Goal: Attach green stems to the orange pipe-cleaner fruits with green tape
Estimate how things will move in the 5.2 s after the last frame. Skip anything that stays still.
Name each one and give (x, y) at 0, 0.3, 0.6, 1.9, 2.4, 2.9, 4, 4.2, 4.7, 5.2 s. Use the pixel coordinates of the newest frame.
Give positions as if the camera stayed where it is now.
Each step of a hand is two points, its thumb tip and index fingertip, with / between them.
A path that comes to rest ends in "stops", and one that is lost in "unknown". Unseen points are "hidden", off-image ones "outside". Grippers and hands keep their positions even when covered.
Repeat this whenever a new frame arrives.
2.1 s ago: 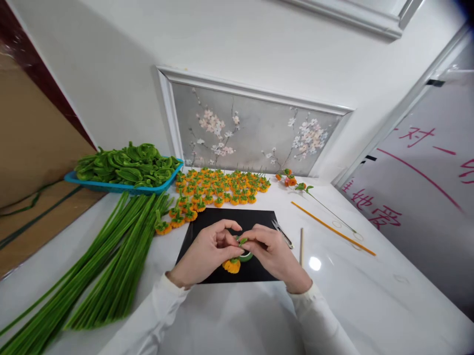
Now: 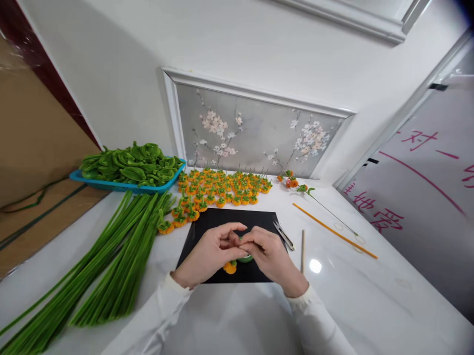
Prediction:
left hand: (248, 252)/(247, 230) (248, 252)/(246, 225) (247, 248)/(246, 225) (246, 244)/(244, 247) (244, 243)/(241, 253) (244, 238)/(241, 254) (242, 245)/(240, 227) (239, 242)/(242, 233) (241, 248)/(245, 237) (237, 247)/(246, 238)
right hand: (245, 242)/(240, 248) (246, 242)/(236, 241) (249, 241)/(236, 236) (249, 239)/(244, 245) (249, 241)/(242, 238) (247, 241)/(238, 238) (249, 240)/(240, 245) (247, 241)/(240, 249) (245, 244)/(239, 253) (242, 244)/(240, 254)

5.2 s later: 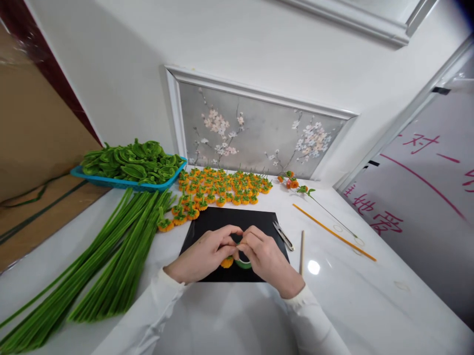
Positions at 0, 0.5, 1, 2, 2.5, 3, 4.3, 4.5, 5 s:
orange pipe-cleaner fruit: (227, 262) (225, 263) (225, 262) (222, 268) (225, 273) (227, 274) (234, 261) (242, 263) (236, 259)
metal thread snips: (284, 236) (284, 236) (284, 236) (284, 236) (284, 236) (284, 236) (278, 231) (279, 229) (245, 240)
left hand: (237, 246)/(246, 237) (242, 250)/(242, 241) (240, 250)/(243, 236) (241, 255)/(244, 241) (243, 261)/(242, 252) (245, 257)/(241, 248) (236, 234)/(232, 233) (242, 239)/(235, 238) (237, 233)/(233, 235)
right hand: (242, 243)/(240, 253) (248, 244)/(240, 250) (247, 246)/(242, 255) (244, 250)/(244, 261) (242, 254)/(247, 268) (245, 250)/(243, 259) (282, 231)/(284, 233) (282, 231)/(281, 235) (246, 230)/(246, 253)

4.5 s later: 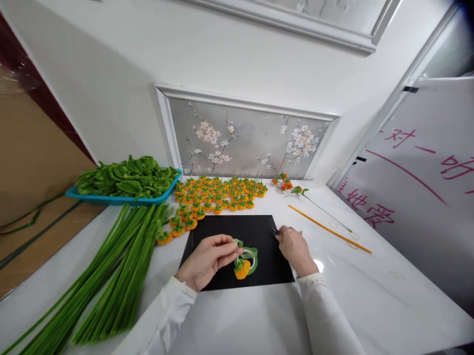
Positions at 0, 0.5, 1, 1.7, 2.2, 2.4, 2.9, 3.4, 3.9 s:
orange pipe-cleaner fruit: (242, 269) (237, 266) (237, 266) (226, 266) (230, 276) (233, 273) (229, 275) (223, 278) (225, 276)
metal thread snips: (276, 232) (244, 246) (241, 245) (262, 232) hidden hidden hidden hidden hidden
left hand: (240, 245)/(234, 245) (235, 240)/(232, 242) (240, 242)/(237, 246) (238, 242)/(234, 234) (244, 256)/(242, 236) (242, 255)/(241, 237) (241, 255)/(242, 242) (238, 258)/(244, 247) (238, 265)/(244, 251)
right hand: (280, 234)/(280, 237) (244, 236)/(246, 259) (243, 239)/(246, 257) (263, 236)/(261, 231) (244, 245)/(246, 253) (245, 243)/(246, 249) (246, 250)/(243, 258) (243, 251)/(239, 260) (243, 251)/(243, 263)

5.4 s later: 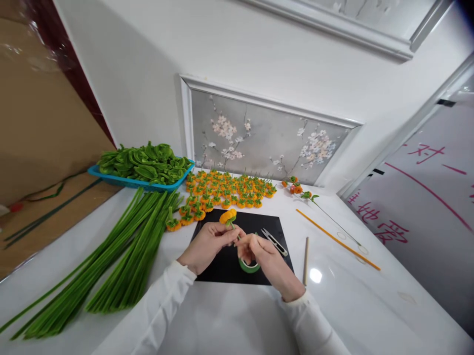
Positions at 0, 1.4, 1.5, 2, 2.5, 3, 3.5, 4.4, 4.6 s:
orange pipe-cleaner fruit: (228, 217) (247, 231) (248, 235) (248, 235) (251, 232) (251, 232) (254, 235) (245, 228) (248, 231)
left hand: (241, 232)/(244, 240) (248, 237)/(249, 240) (249, 239)/(250, 239) (246, 236)/(250, 234) (249, 240)/(255, 233) (248, 239)/(255, 233) (251, 242)/(259, 235) (242, 236)/(243, 223) (245, 240)/(247, 226)
right hand: (252, 235)/(239, 250) (248, 243)/(242, 253) (252, 245)/(242, 252) (260, 240)/(261, 218) (257, 239)/(252, 224) (264, 235)/(257, 222) (270, 226)/(264, 230) (248, 236)/(245, 222) (245, 236)/(241, 230)

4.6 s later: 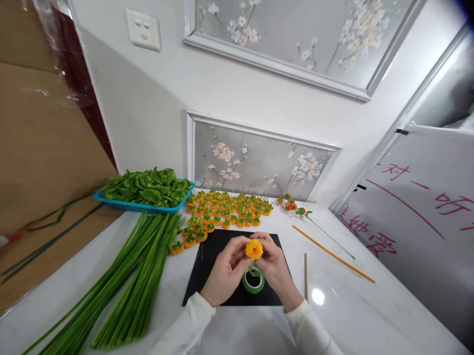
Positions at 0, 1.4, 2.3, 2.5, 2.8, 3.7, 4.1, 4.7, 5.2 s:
orange pipe-cleaner fruit: (254, 249) (256, 256) (252, 243) (252, 238) (243, 235) (236, 229) (236, 226) stops
orange pipe-cleaner fruit: hidden hidden hidden hidden hidden hidden (209, 229) (237, 252) (248, 252)
left hand: (253, 258)/(253, 244) (261, 266)/(260, 241) (253, 259)/(241, 231) (249, 257)/(240, 235) (237, 251)/(235, 240) (237, 253)/(235, 247) (233, 248)/(235, 258) (226, 240)/(231, 239) (250, 248)/(248, 247)
right hand: (251, 254)/(248, 248) (256, 254)/(251, 262) (255, 251)/(251, 255) (255, 245)/(252, 247) (254, 240)/(248, 241) (241, 222)/(236, 220) (213, 225)/(210, 221) (251, 239)/(250, 239) (276, 236)/(270, 237)

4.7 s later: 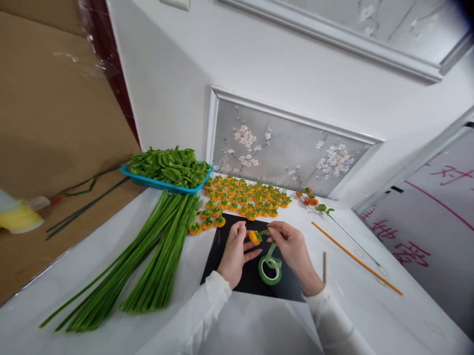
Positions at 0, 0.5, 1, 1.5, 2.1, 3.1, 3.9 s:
green tape roll: (270, 270) (270, 270) (269, 262) (283, 266) (303, 283) (314, 285) (318, 288)
orange pipe-cleaner fruit: (254, 238) (267, 240) (264, 237) (261, 242) (281, 268) (291, 304) (284, 258)
left hand: (245, 224)/(248, 225) (271, 237)/(267, 235) (269, 233)/(264, 232) (266, 238)/(263, 237) (288, 265)/(284, 268) (293, 307)/(301, 316) (287, 250)/(290, 251)
right hand: (270, 227)/(268, 227) (298, 227)/(290, 227) (268, 247)/(274, 252) (301, 229)/(299, 229) (298, 225)/(292, 221) (314, 218)/(310, 211) (300, 224)/(296, 231)

